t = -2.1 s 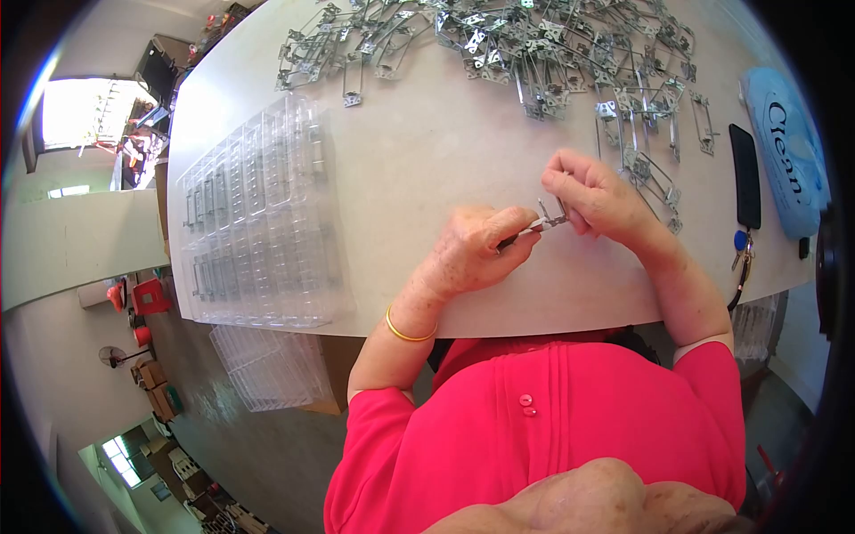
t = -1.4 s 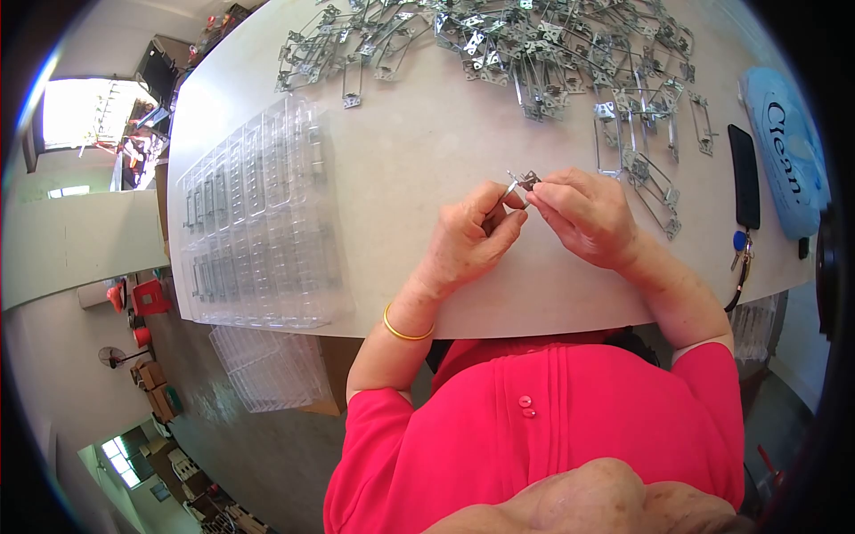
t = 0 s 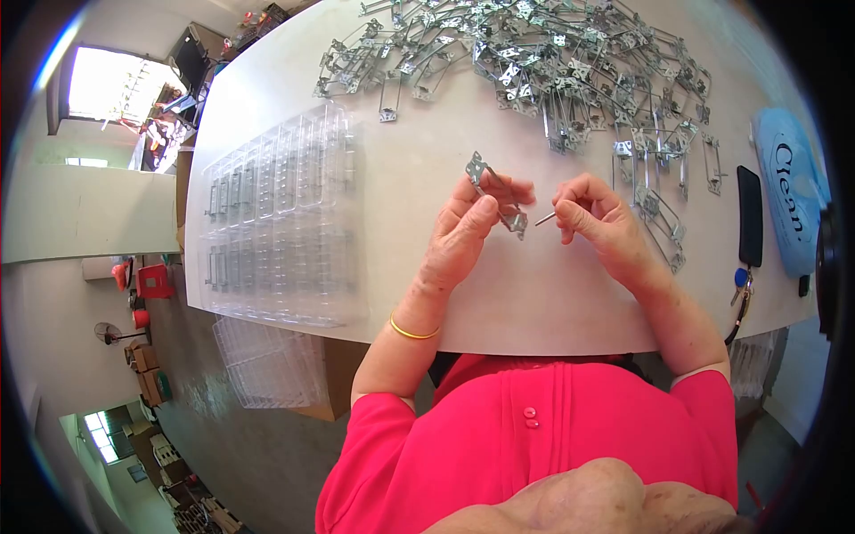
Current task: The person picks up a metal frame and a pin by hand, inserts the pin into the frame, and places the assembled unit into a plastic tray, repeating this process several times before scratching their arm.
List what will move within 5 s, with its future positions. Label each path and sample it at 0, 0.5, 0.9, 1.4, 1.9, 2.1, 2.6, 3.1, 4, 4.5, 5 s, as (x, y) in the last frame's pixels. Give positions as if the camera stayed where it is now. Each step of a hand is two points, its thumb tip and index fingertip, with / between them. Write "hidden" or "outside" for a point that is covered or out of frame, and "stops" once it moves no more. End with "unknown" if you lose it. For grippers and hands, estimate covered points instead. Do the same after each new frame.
metal frame with end plates: (497, 195) (519, 219) (525, 211) (541, 227) (552, 244) (563, 268) (536, 233) (532, 213) (552, 239) (529, 212) (537, 218)
thin metal pin: (549, 216) (557, 195) (552, 200) (557, 209) (572, 236) (577, 226) (556, 204) (549, 211) (558, 230) (555, 203) (553, 219)
left hand: (491, 194)/(509, 170) (512, 204)/(535, 216) (532, 229)/(533, 213) (538, 239)/(542, 222) (546, 256)/(550, 252) (553, 272)/(553, 267) (533, 226)/(545, 239) (532, 233)/(532, 218) (540, 253)/(543, 237) (529, 221)/(528, 222) (534, 231)/(531, 224)
right hand: (566, 204)/(565, 203) (573, 208)/(580, 201) (565, 213)/(574, 212) (567, 201)/(561, 221) (565, 210)/(569, 224) (572, 200)/(574, 213) (573, 214)/(574, 205) (560, 223)/(573, 232) (567, 224)/(573, 226) (564, 213)/(557, 217) (558, 224)/(557, 232)

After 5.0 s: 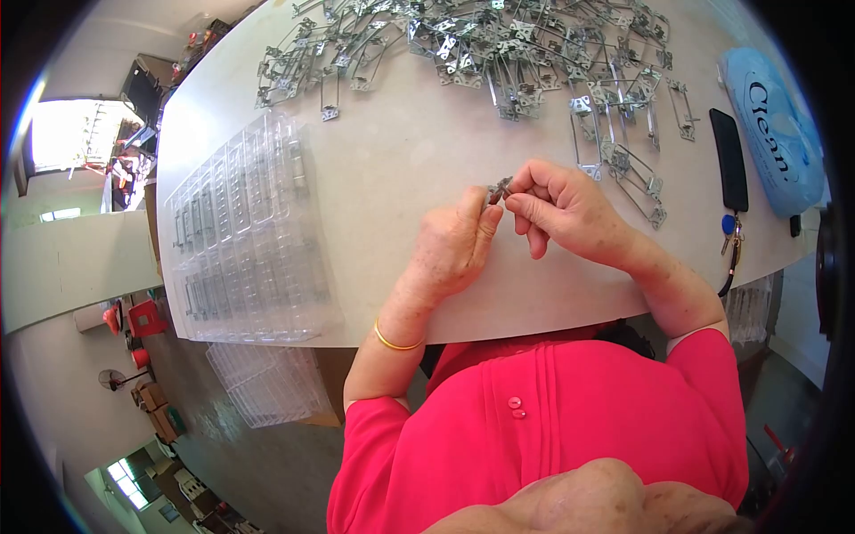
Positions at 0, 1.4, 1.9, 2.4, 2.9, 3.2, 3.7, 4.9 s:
metal frame with end plates: (496, 194) (477, 207) (475, 214) (455, 258) (220, 302) (210, 311) (207, 304) hidden
thin metal pin: (510, 192) (518, 158) (521, 163) (514, 174) stops
left hand: (494, 208)/(491, 201) (425, 177)/(433, 169) (458, 235)/(447, 225) (449, 290)/(442, 288) (242, 329)/(236, 328) (219, 329)/(218, 328) (232, 316)/(229, 313) (411, 289)/(390, 274)
right hand: (516, 197)/(517, 205) (520, 170)/(513, 165) (519, 174)/(510, 168) (509, 184)/(503, 179) (510, 182)/(503, 177) stops

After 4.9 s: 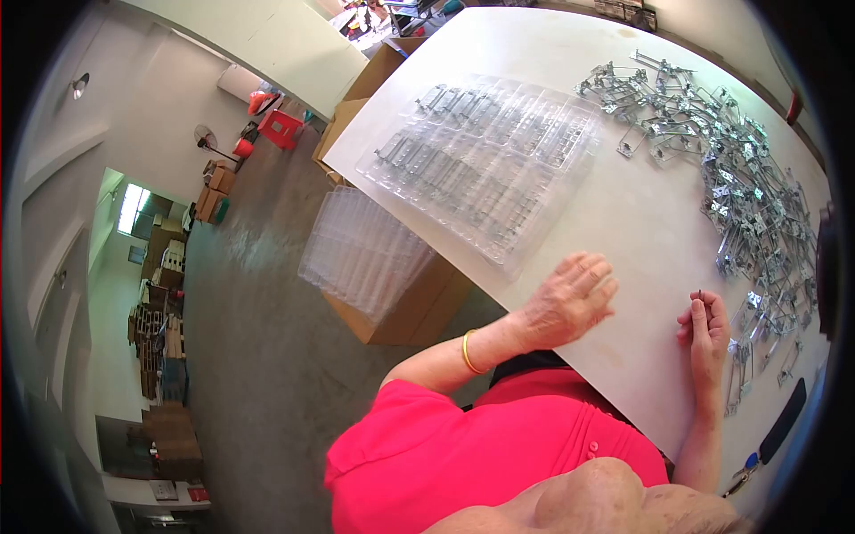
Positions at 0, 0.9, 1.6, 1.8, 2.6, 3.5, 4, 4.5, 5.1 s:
metal frame with end plates: (631, 138) (631, 138) (631, 138) (631, 138) (625, 172) (663, 270) (659, 311) (677, 298) (675, 287)
thin metal pin: (700, 296) (688, 308) (680, 312) (680, 313) (684, 319) (695, 303) (705, 304) (709, 298) (697, 295)
left hand: (606, 305)/(609, 283) (615, 318)/(626, 292) (616, 315)/(627, 290) (620, 308)/(631, 286) (629, 196)/(624, 190) (674, 269)/(671, 262) (686, 294)/(680, 304) (686, 291)/(688, 294) (680, 284)/(688, 275)
right hand: (700, 300)/(694, 297) (689, 308)/(695, 302) (676, 320)/(685, 313) (676, 321)/(685, 314) (678, 328)/(687, 322) (689, 314)/(694, 311) (699, 311)/(705, 306) (702, 305)/(706, 303) (700, 307)/(703, 299)

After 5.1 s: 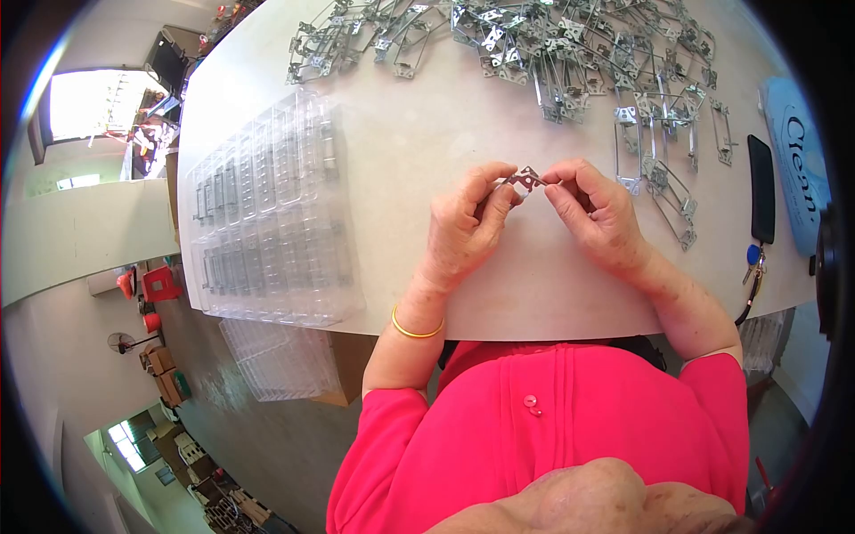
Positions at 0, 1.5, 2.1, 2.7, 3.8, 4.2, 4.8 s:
metal frame with end plates: (512, 188) (552, 219) (510, 196) (527, 188) (550, 232) (522, 204) (530, 206)
thin metal pin: (540, 183) (567, 207) (556, 178) (548, 182) (566, 201) (546, 188) (546, 196)
left hand: (510, 189)/(512, 170) (527, 227)/(552, 215) (505, 192)/(508, 169) (512, 197)/(521, 175) (534, 226)/(548, 217) (517, 202)/(526, 181) (516, 199)/(525, 178)
right hand: (555, 192)/(551, 180) (562, 183)/(563, 194) (575, 180)/(579, 176) (559, 191)/(562, 186) (569, 169)/(569, 185) (564, 189)/(568, 187) (554, 203)/(574, 208)

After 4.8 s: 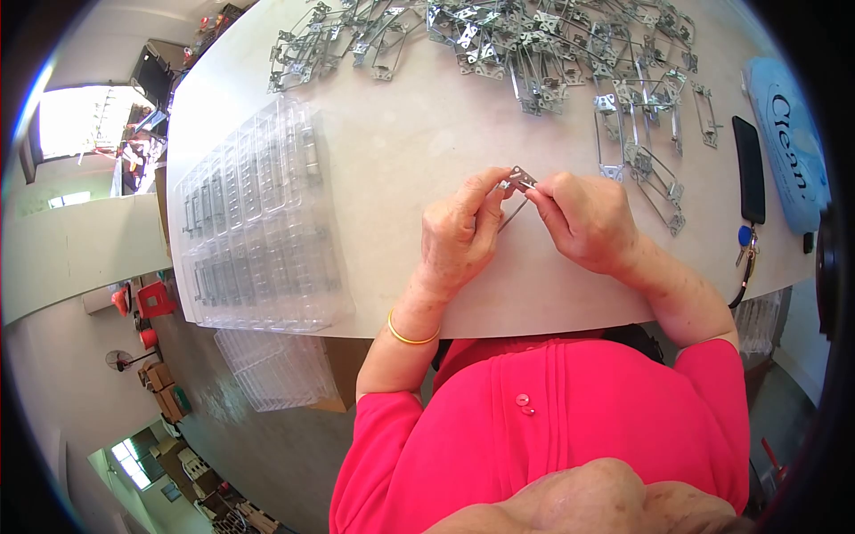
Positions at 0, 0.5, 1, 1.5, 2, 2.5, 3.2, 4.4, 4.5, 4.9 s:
metal frame with end plates: (509, 198) (504, 211) (477, 173) (495, 175) (516, 223) (510, 202) (505, 183) (526, 204) (506, 201) (504, 198)
thin metal pin: (526, 188) (523, 198) (513, 210) (524, 182) (534, 210) (538, 185) (531, 169) (570, 165) (560, 163) (535, 169)
left hand: (498, 193)/(505, 171) (503, 195)/(503, 180) (452, 172)/(444, 159) (460, 181)/(455, 167) (492, 197)/(500, 204) (500, 195)/(501, 218) (491, 190)/(504, 203) (514, 221)/(511, 236) (496, 201)/(499, 226) (486, 197)/(496, 220)
right hand: (536, 194)/(556, 199) (532, 206)/(550, 212) (529, 201)/(534, 197) (541, 180)/(542, 179) (544, 218)/(547, 207) (545, 188)/(553, 181) (548, 183)/(554, 181) (569, 145)/(571, 159) (570, 148)/(572, 155) (554, 179)/(562, 174)

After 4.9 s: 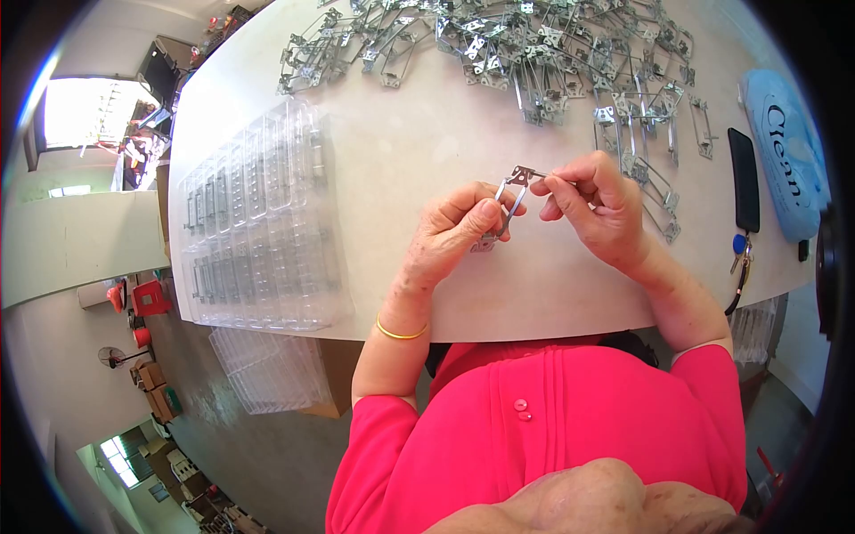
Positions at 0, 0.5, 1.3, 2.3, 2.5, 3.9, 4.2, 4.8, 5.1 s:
metal frame with end plates: (506, 203) (517, 200) (517, 213) (507, 196) (492, 181) (487, 209) (429, 256) (241, 295) (202, 222)
thin metal pin: (537, 175) (534, 172) (569, 169) (535, 185) (542, 168) (520, 205) (516, 213) (474, 264) (417, 310)
left hand: (489, 200)/(498, 224) (517, 219)/(508, 225) (510, 224)/(509, 241) (506, 221)/(497, 213) (499, 208)/(486, 198) (467, 223)/(460, 220) (419, 277)/(410, 279) (243, 315)/(238, 315) (202, 234)/(202, 236)
right hand: (554, 185)/(562, 181) (553, 167)/(537, 179) (567, 166)/(570, 169) (541, 195)/(518, 171) (547, 182)/(529, 178) (530, 204)/(523, 202) (524, 217)/(517, 212) (485, 257)/(478, 256) (435, 305)/(430, 306)

